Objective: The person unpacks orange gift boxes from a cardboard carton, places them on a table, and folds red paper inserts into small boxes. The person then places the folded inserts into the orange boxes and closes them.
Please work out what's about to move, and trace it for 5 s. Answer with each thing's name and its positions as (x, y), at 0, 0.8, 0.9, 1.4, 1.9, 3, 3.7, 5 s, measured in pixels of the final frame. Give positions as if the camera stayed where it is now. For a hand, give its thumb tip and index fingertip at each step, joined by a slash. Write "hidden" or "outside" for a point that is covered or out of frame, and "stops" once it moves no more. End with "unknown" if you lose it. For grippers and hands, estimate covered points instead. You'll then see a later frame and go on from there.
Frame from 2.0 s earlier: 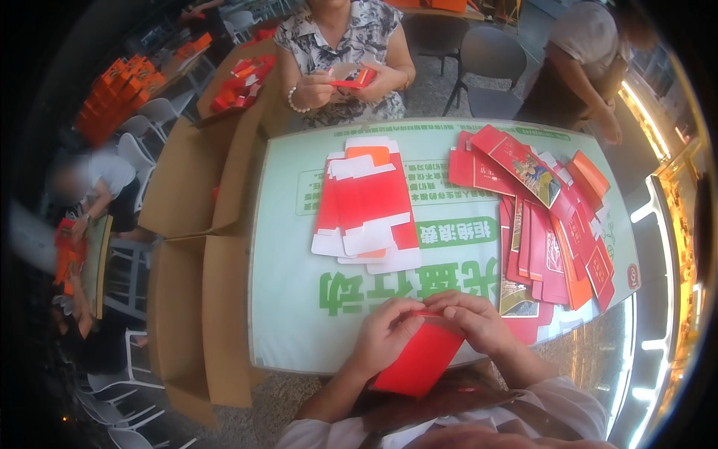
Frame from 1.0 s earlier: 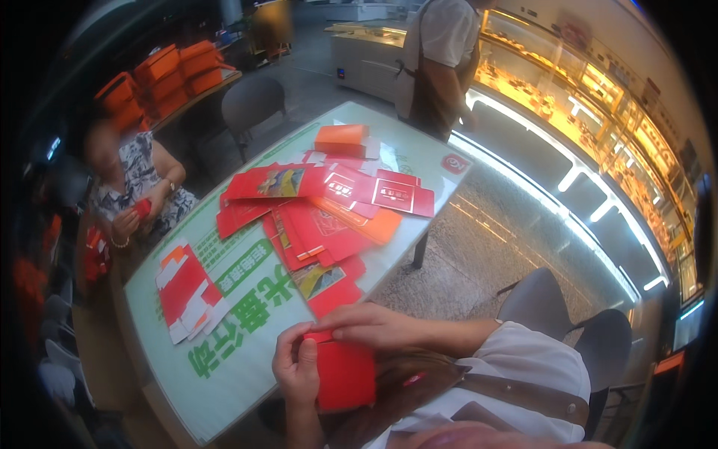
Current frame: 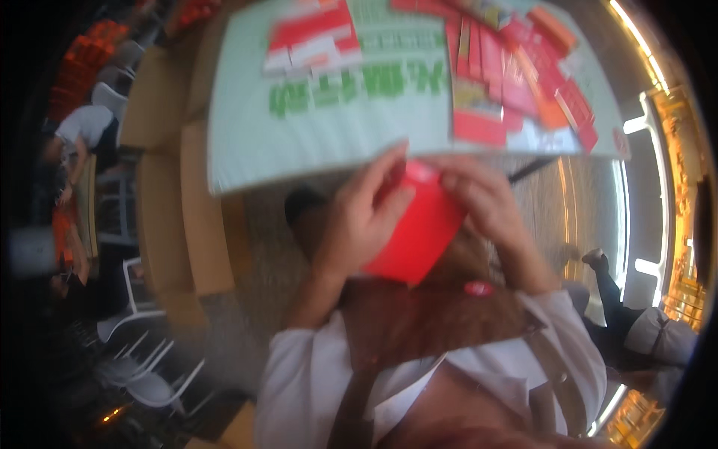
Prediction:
red paper box: (415, 227) (434, 227) (434, 228) (424, 225) (408, 219) (404, 209) (405, 215) (369, 181)
left hand: (408, 190)/(399, 151) (430, 198)/(423, 155) (429, 199)/(425, 158) (406, 188)/(407, 156) (375, 180)/(375, 147) (389, 167)/(384, 131) (390, 171)/(393, 145) (317, 154)/(317, 138)
right hand: (451, 182)/(428, 167) (470, 181)/(447, 165) (469, 181)/(449, 164) (468, 194)/(450, 159) (458, 189)/(438, 159) (448, 151)/(426, 140) (441, 166)/(423, 153) (383, 156)/(382, 111)

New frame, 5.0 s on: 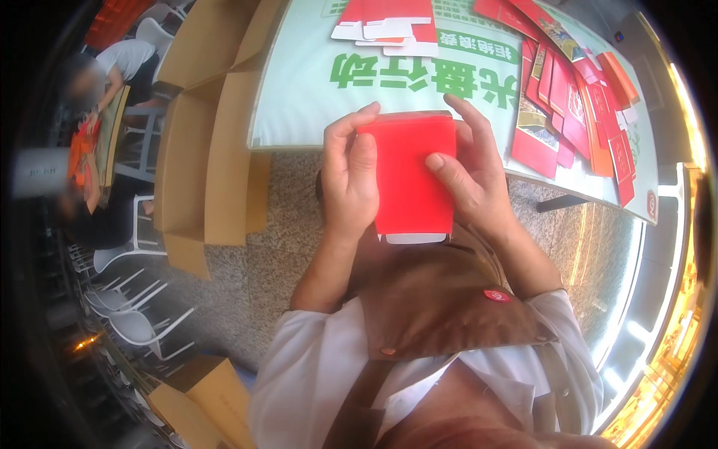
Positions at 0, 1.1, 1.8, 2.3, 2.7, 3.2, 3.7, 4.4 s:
red paper box: (411, 176) (165, 185) hidden hidden hidden hidden hidden hidden
red paper box with printed picture: (550, 28) (550, 28) (550, 28) (550, 28) (522, 19) outside (363, 48) (386, 77)
left hand: (365, 138)/(367, 119) (187, 184)/(201, 178) (267, 168)/(261, 157) (321, 170)/(308, 158) (327, 174)/(315, 163) (339, 162)/(327, 151) (394, 120)/(381, 97) (377, 106)/(381, 94)
right hand: (431, 156)/(439, 109) (419, 147)/(432, 102) (575, 97)/(586, 88) (574, 66)/(573, 64) (583, 48)/(580, 46) (597, 52)/(590, 42) (496, 82)/(484, 82) (455, 82)/(447, 79)

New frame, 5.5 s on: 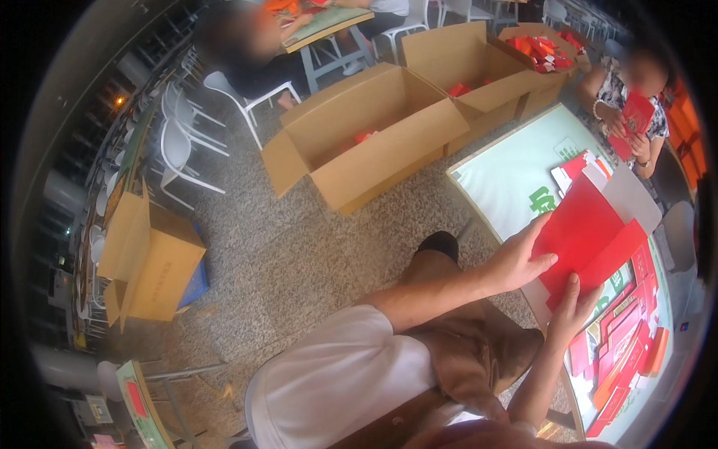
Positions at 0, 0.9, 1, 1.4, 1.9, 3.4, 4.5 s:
red paper box with printed picture: (587, 240) (588, 226) (596, 238) (594, 258) (582, 276) (573, 267) (543, 272)
left hand: (554, 258)/(550, 213) (549, 274)/(547, 212) (552, 281)/(556, 220) (555, 289)/(561, 234) (557, 274)/(563, 248) (530, 275)/(535, 257) (543, 235)/(543, 215)
right hand: (581, 277)/(596, 264) (544, 273)/(575, 246) (542, 277)/(563, 252) (548, 283)/(562, 266) (561, 310)/(577, 283) (571, 284)/(575, 271) (539, 292)/(539, 280)

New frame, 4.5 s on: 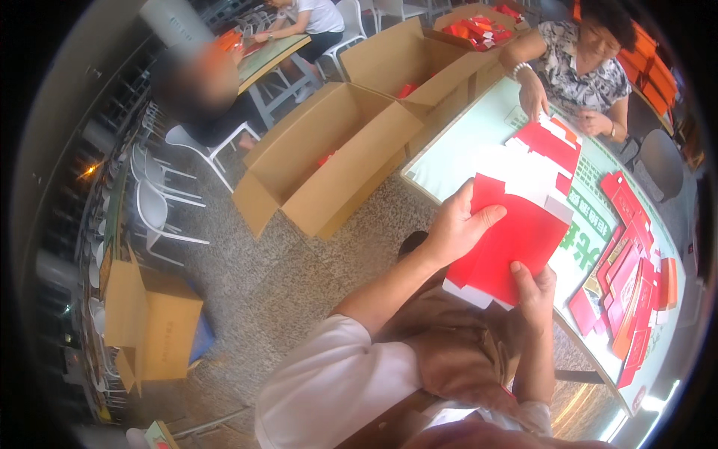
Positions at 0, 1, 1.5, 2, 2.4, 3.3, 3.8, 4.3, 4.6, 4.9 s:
red paper box with printed picture: (508, 244) (531, 270) (496, 308) (505, 313) (503, 310) (508, 319) (519, 314) (522, 294) (520, 297) (527, 297)
left hand: (502, 208)/(498, 189) (518, 258)/(510, 196) (503, 275)/(507, 265) (512, 277)/(514, 273) (512, 273)/(520, 261) (526, 281)/(527, 261) (524, 288)/(530, 250) (524, 259)/(528, 239) stops
right hand: (517, 265)/(514, 253) (577, 263)/(586, 228) (551, 277)/(529, 272) (592, 265)/(569, 258) (568, 264)/(552, 259) (550, 292)/(546, 276) (560, 288)/(554, 269) (554, 272)/(551, 255) (550, 281)/(546, 261) (562, 282)/(557, 261)

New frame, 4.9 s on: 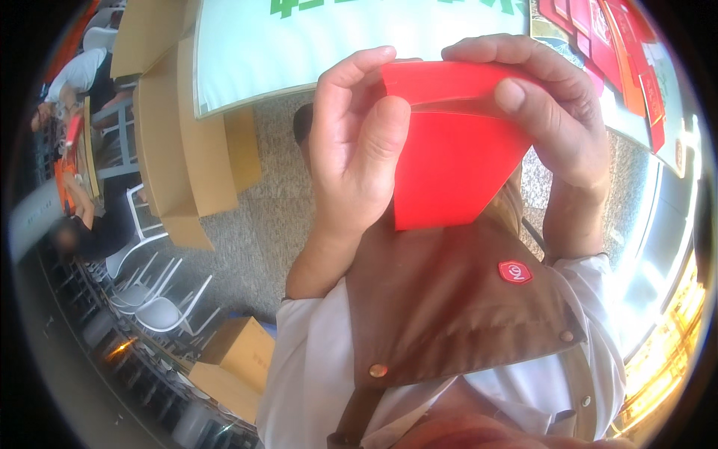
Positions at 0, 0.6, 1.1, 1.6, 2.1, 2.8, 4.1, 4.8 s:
red paper box with printed picture: (451, 152) (462, 137) (455, 121) (432, 120) (432, 126) (418, 121) (441, 128) (428, 140)
left hand: (403, 105)/(386, 57) (420, 59)/(416, 47) (408, 132)/(391, 56) (388, 98)/(353, 26) (391, 90)/(351, 32) (348, 64)/(345, 27) (404, 59)/(398, 52) (387, 74)/(378, 60)
right hand: (504, 86)/(469, 52) (487, 52)/(470, 40) (488, 17)/(464, 14) (495, 54)/(459, 33) (508, 35)/(448, 35) (492, 63)/(455, 53) (474, 47)/(457, 45) (487, 57)/(472, 55)

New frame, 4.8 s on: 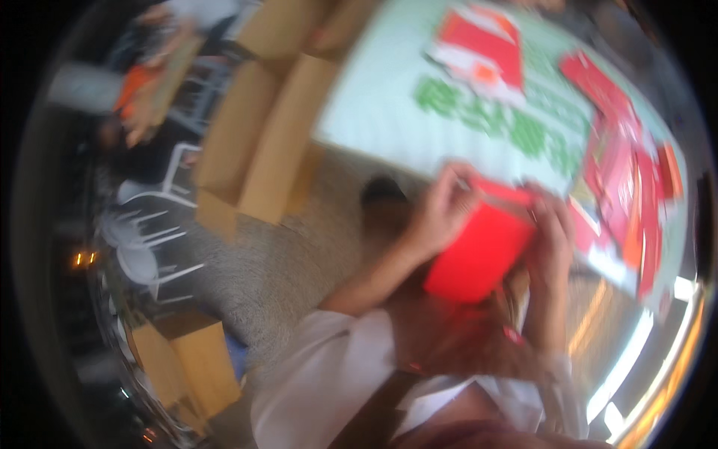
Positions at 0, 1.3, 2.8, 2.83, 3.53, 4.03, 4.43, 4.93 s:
red paper box with printed picture: (480, 244) (478, 244) (486, 234) (485, 233) (485, 234) (484, 233) stops
left hand: (475, 186)/(472, 172) (458, 189)/(465, 173) (468, 183)/(476, 175) (470, 185)/(476, 175) (473, 186)/(475, 167) (463, 176)/(481, 171) (469, 174)/(482, 166) (474, 174)/(482, 162)
right hand: (542, 200)/(532, 194) (552, 206)/(540, 206) (540, 210)/(533, 195) (539, 210)/(532, 193) (531, 215)/(524, 195) (529, 213)/(519, 194) (527, 200)/(521, 181) (526, 202)/(513, 184)

